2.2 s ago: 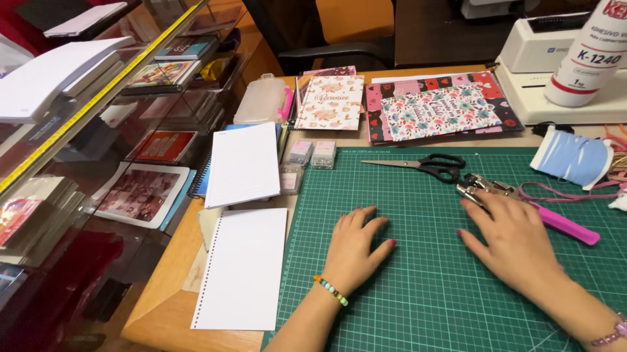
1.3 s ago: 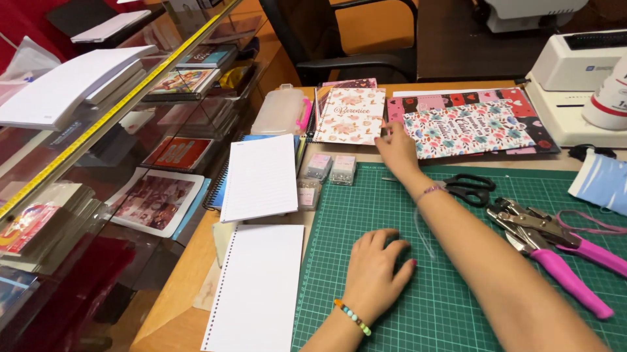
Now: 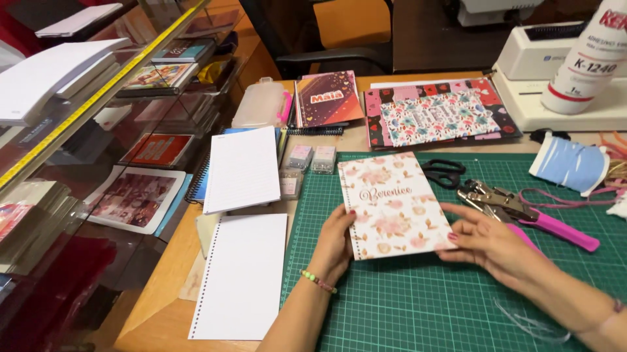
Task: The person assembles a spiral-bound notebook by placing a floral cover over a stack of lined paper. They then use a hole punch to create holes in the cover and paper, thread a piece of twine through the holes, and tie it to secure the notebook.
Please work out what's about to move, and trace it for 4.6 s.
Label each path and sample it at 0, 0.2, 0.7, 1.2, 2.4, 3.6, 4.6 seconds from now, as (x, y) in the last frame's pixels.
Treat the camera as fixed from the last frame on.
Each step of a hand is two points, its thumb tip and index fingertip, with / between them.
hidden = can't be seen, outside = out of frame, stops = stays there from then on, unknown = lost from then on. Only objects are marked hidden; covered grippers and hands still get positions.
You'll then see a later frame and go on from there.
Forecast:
floral "Berenice" front cover: (394, 204) (401, 210) (418, 241) (428, 254) (405, 235) (426, 263) (407, 240)
floral back cover: hidden hidden (365, 279) (377, 280) (386, 306) stops
stack of punched lined paper: (242, 168) (242, 168) (242, 168) (242, 168) (239, 167) (459, 170) (500, 179)
left hand: (357, 216)/(359, 209) (360, 218)/(363, 207) (375, 225)/(373, 225) (358, 225)/(348, 248) (244, 206)/(233, 197) (388, 219)/(375, 191) (365, 199)/(367, 186)
right hand: (451, 239)/(439, 208) (451, 249)/(441, 213) (451, 243)/(446, 216) (453, 242)/(455, 210) (273, 169)/(283, 160) (503, 196)/(501, 178) (548, 204)/(542, 186)

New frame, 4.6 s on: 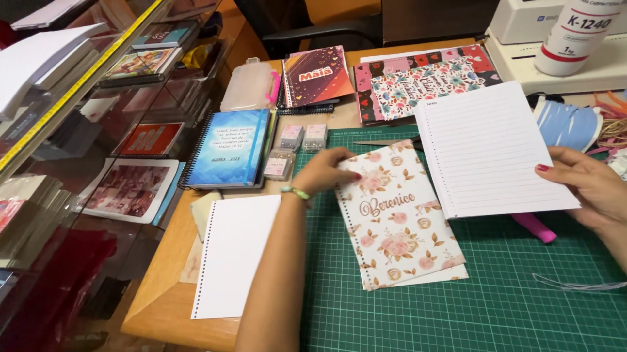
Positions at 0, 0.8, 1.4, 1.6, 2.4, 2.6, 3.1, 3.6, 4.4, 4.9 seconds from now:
floral "Berenice" front cover: (400, 215) (415, 178) (408, 214) (410, 217) (406, 221) (407, 216) (396, 143) (404, 153) (403, 158) (403, 159)
stack of punched lined paper: (492, 150) (438, 255) (423, 282) (424, 282) (424, 285) (426, 281) (405, 222) (405, 104) (403, 114) (386, 112)
left hand: (358, 178)/(359, 164) (352, 141)/(359, 125) (363, 165)/(375, 156) (367, 168)/(376, 158) (376, 223)/(341, 189) (375, 225)/(344, 191) (370, 155)/(358, 138) (376, 166)/(363, 150) (381, 166)/(362, 156) (344, 160)/(325, 137)
right hand: (540, 172)/(534, 154) (462, 220)/(455, 200) (472, 230)/(452, 220) (465, 214)/(449, 191) (453, 195)/(461, 171) (446, 188)/(440, 177) (436, 149)/(441, 112) (427, 159)/(439, 116) (418, 152)/(426, 123) (406, 152)/(398, 122)

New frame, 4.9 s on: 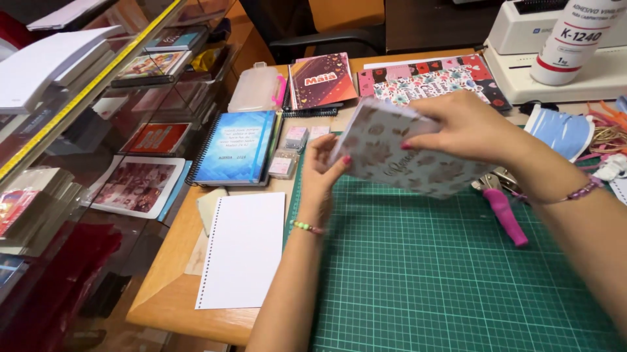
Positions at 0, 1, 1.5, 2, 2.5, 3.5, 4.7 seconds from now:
floral "Berenice" front cover: (407, 154) (390, 166) hidden hidden hidden hidden hidden
floral back cover: hidden hidden (397, 170) (398, 212) (399, 220) stops
stack of punched lined paper: (392, 110) (366, 130) (374, 228) hidden hidden hidden hidden
left hand: (350, 157)/(332, 135) (353, 165)/(321, 125) (340, 163)/(340, 160) (356, 183)/(353, 176) (358, 186)/(340, 147) (370, 194)/(364, 168) (369, 189)/(365, 169)
right hand: (410, 149)/(402, 121) (385, 165)/(378, 135) (376, 199)/(373, 190) (385, 171)/(382, 151) (372, 189)/(370, 182) (459, 169)/(468, 145) (487, 155)/(494, 138)

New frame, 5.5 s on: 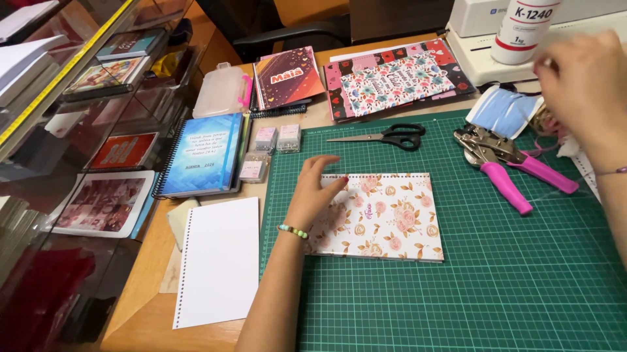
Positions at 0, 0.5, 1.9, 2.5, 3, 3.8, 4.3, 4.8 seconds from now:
gold twine: (545, 115) (478, 157) (366, 144) (429, 141) (459, 146) (461, 153) (440, 147) (455, 145)
left hand: (345, 179)/(340, 161) (407, 165)/(409, 137) (240, 122)/(253, 131) (419, 168)/(413, 117) (307, 110)/(316, 113) (313, 126)/(319, 139) (353, 140)/(353, 159) (389, 186)/(389, 190)
right hand: (542, 63)/(538, 67) (395, 155)/(383, 152) (503, 96)/(504, 97) (441, 92)/(435, 52) (462, 87)/(482, 90) (535, 56)/(538, 49) (441, 102)/(434, 108) (420, 153)/(400, 141)

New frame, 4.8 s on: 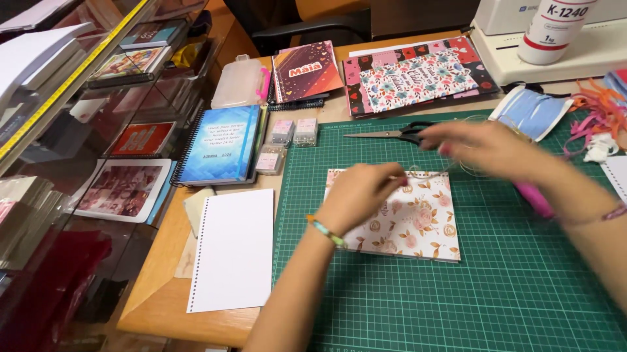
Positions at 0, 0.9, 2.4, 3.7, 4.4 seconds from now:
left hand: (406, 181)/(406, 186) (445, 233)/(432, 235) (442, 258)/(439, 245) (423, 257)/(424, 213) (438, 258)/(443, 257)
right hand: (440, 149)/(419, 136) (459, 243)/(456, 239) (466, 247)/(453, 243) (422, 172)/(424, 169) (415, 165)/(412, 162)

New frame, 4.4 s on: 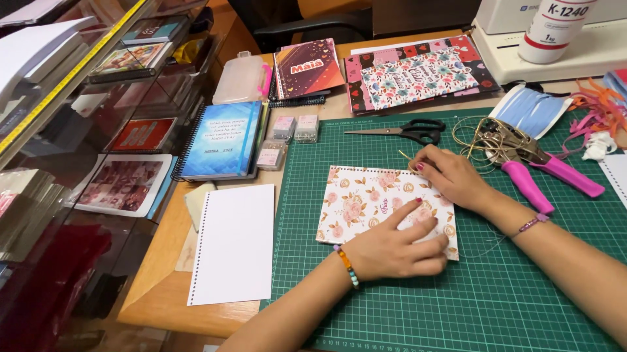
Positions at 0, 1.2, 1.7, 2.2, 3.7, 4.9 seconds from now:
floral "Berenice" front cover: hidden (416, 147) (399, 178) (403, 183) (396, 153) (404, 119)
stack of punched lined paper: hidden (426, 108) (400, 141) (403, 153) (396, 110) hidden
gold twine: (472, 140) hidden hidden hidden (485, 142) (485, 142)
left hand: (439, 258)/(444, 256) (392, 125)/(386, 63) (348, 167)/(335, 153) (363, 180)/(338, 150) (375, 159)/(358, 148) (379, 153)/(375, 145)
right hand: (417, 165)/(414, 162) (449, 145)/(451, 128) (453, 159)/(462, 133) (456, 153)/(448, 145) (402, 156)/(411, 124) (428, 135)/(425, 118)

